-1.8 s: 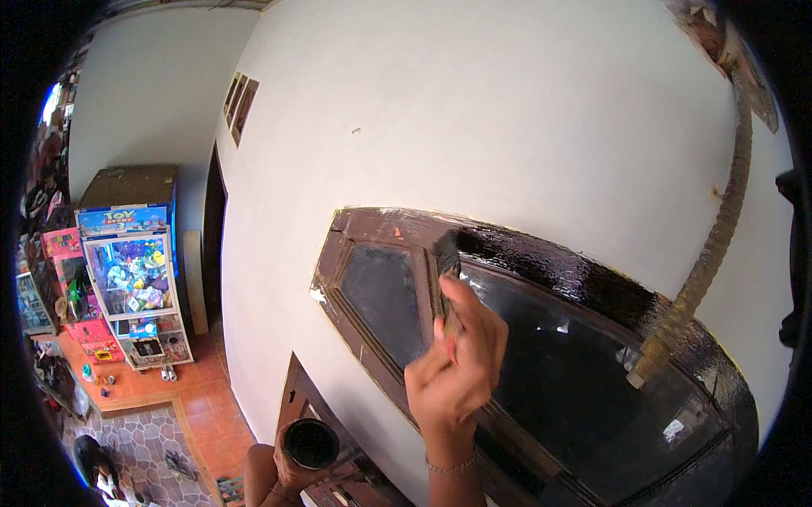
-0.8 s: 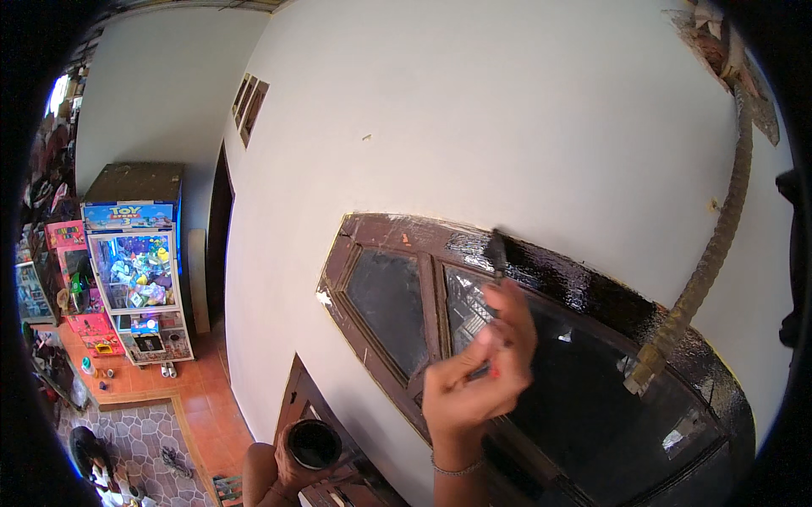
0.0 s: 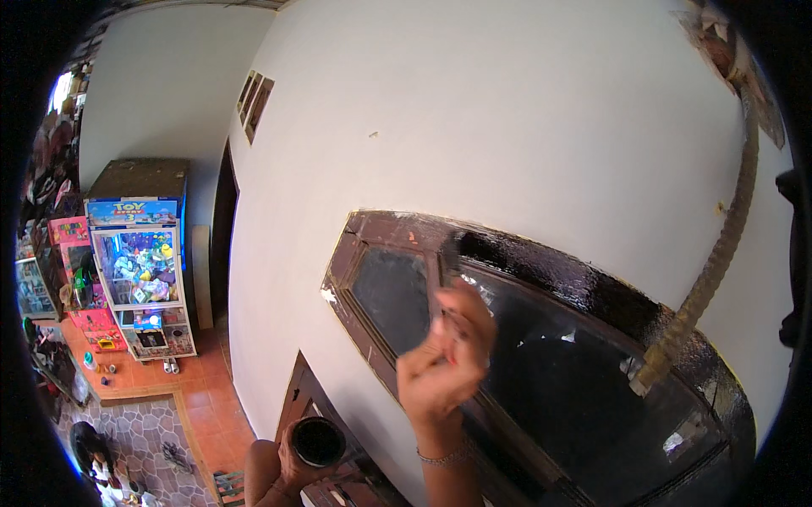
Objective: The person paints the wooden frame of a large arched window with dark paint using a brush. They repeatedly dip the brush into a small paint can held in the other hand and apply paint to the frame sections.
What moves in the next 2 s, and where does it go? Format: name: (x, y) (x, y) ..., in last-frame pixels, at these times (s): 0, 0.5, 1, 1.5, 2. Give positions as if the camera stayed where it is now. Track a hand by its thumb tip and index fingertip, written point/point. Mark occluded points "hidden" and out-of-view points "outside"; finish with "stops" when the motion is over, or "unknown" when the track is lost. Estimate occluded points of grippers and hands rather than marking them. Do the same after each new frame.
paintbrush with orange-tipped handle: (449, 281) (449, 260) (467, 279) (443, 285) (478, 276)
right hand: (446, 317)/(458, 313) (442, 291)/(459, 284) (455, 298)/(471, 292) (444, 295)/(473, 317) (484, 272)/(487, 317)

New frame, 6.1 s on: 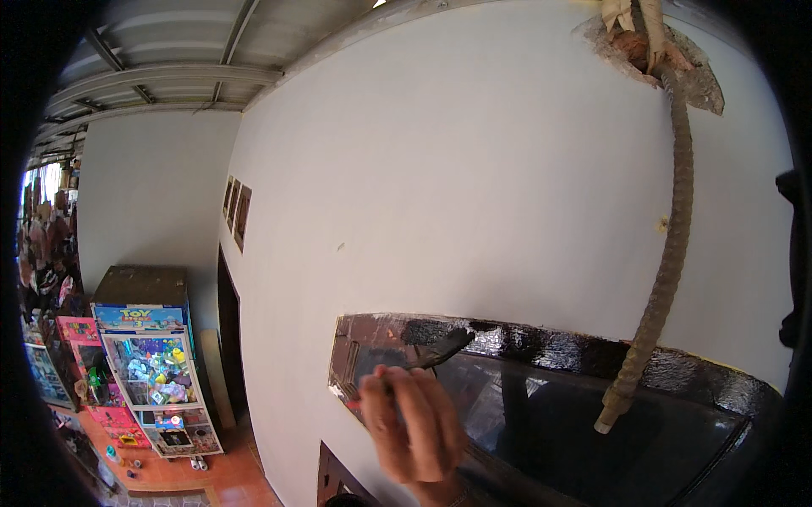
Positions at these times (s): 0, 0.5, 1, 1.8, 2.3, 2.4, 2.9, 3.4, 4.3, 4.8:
paintbrush with orange-tipped handle: (419, 361) (393, 338) (399, 333) (363, 335) (400, 347) (405, 352) (386, 351) (428, 355) (429, 374) (389, 355)
right hand: (365, 382)/(364, 379) (332, 345)/(350, 345) (332, 337)/(353, 339) (322, 349)/(330, 345) (370, 368)/(371, 362) (369, 373)/(368, 369) (378, 371)/(373, 367) (400, 376)/(398, 371) (392, 401)/(384, 397) (363, 385)/(371, 378)

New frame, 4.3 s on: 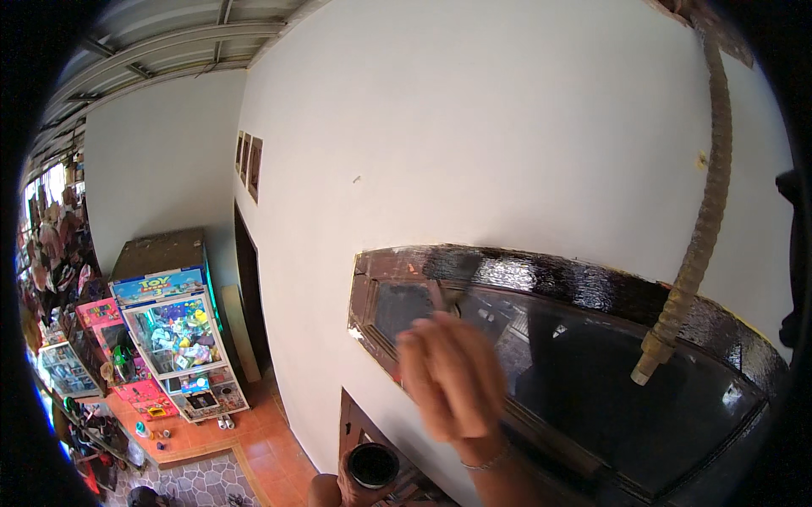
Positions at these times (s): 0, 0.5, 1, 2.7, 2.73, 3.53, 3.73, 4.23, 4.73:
paintbrush with orange-tipped handle: (450, 308) (409, 289) (435, 281) (555, 479) (554, 487) outside outside outside outside
small can of dark paint: (372, 465) (373, 465) (372, 466) (369, 473) (370, 471) outside outside outside outside
left hand: (382, 475)/(341, 443) (383, 475)/(343, 444) (384, 476)/(346, 444) (394, 487)/(360, 453) (394, 488)/(360, 453) outside outside outside outside
right hand: (412, 339)/(404, 334) (381, 323)/(389, 315) (407, 312)/(406, 302) outside outside outside outside outside outside

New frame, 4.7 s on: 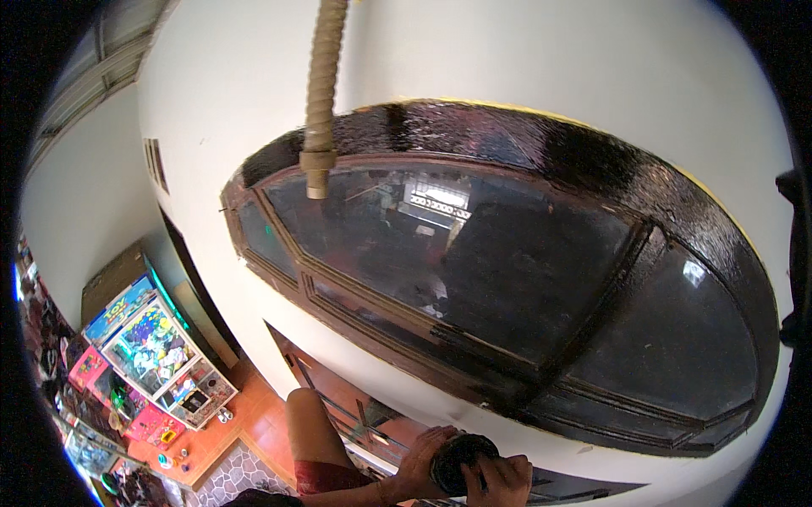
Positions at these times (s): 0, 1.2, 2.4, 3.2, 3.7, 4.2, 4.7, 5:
paintbrush with orange-tipped handle: (477, 472) (491, 473) (485, 462) (468, 455) (441, 435) (415, 394) (352, 292) (345, 279)
small can of dark paint: (463, 464) (459, 439) (433, 439) (431, 431) (411, 413) (377, 398) (344, 406) (359, 420)
left hand: (465, 482)/(448, 434) (466, 465)/(434, 407) (443, 465)/(409, 403) (444, 458)/(406, 397) (433, 450)/(379, 383) (405, 429)/(346, 371) (370, 421)/(316, 387) (377, 434)/(342, 403)
right hand: (468, 469)/(479, 458) (513, 470)/(517, 464) (498, 459)/(506, 452) (477, 459)/(473, 455) (459, 449)/(459, 446) (437, 415)/(439, 412) (366, 301)/(371, 292) (356, 286)/(361, 272)

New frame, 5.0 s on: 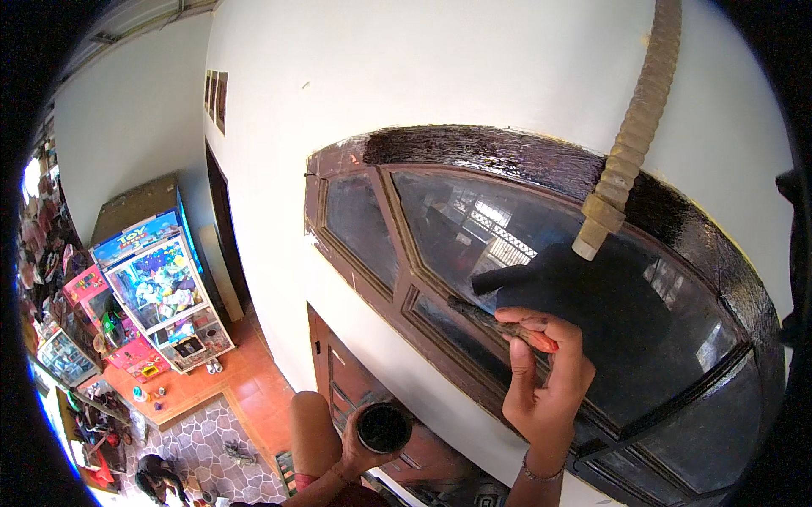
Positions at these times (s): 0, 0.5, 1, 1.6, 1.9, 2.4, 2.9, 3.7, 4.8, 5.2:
paintbrush with orange-tipped handle: (500, 324) (505, 327) (503, 331) (515, 346) (494, 334) (524, 358) (555, 383) (519, 366) (558, 403) (554, 406)
right hand: (513, 336)/(523, 322) (517, 337)/(525, 322) (512, 342)/(520, 320) (522, 360)/(529, 338) (503, 347)/(514, 333) (527, 378)/(539, 364) (556, 405)/(566, 394) (516, 400)/(524, 375) (565, 430)/(577, 425) (546, 448)/(564, 433)

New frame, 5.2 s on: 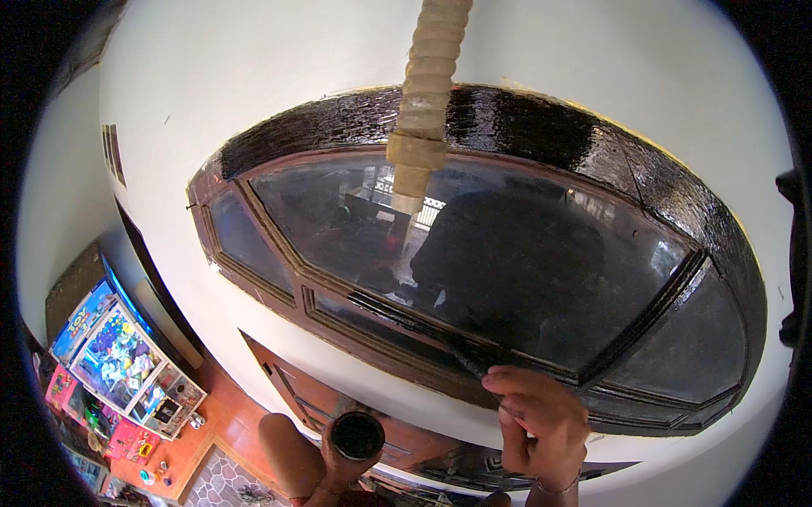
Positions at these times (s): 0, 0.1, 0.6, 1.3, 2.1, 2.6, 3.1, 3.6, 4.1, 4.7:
paintbrush with orange-tipped handle: (483, 373) (501, 376) (505, 378) (414, 348) (351, 303) (336, 298) (306, 281) (325, 287) (327, 284) (351, 300)
right hand: (493, 417)/(501, 401) (518, 406)/(525, 398) (513, 411)/(523, 395) (438, 377)/(437, 371) (369, 314)/(364, 298) (356, 308)/(350, 288) (329, 292)/(317, 277) (342, 291)/(335, 278) (343, 294)/(337, 276) (368, 310)/(361, 292)

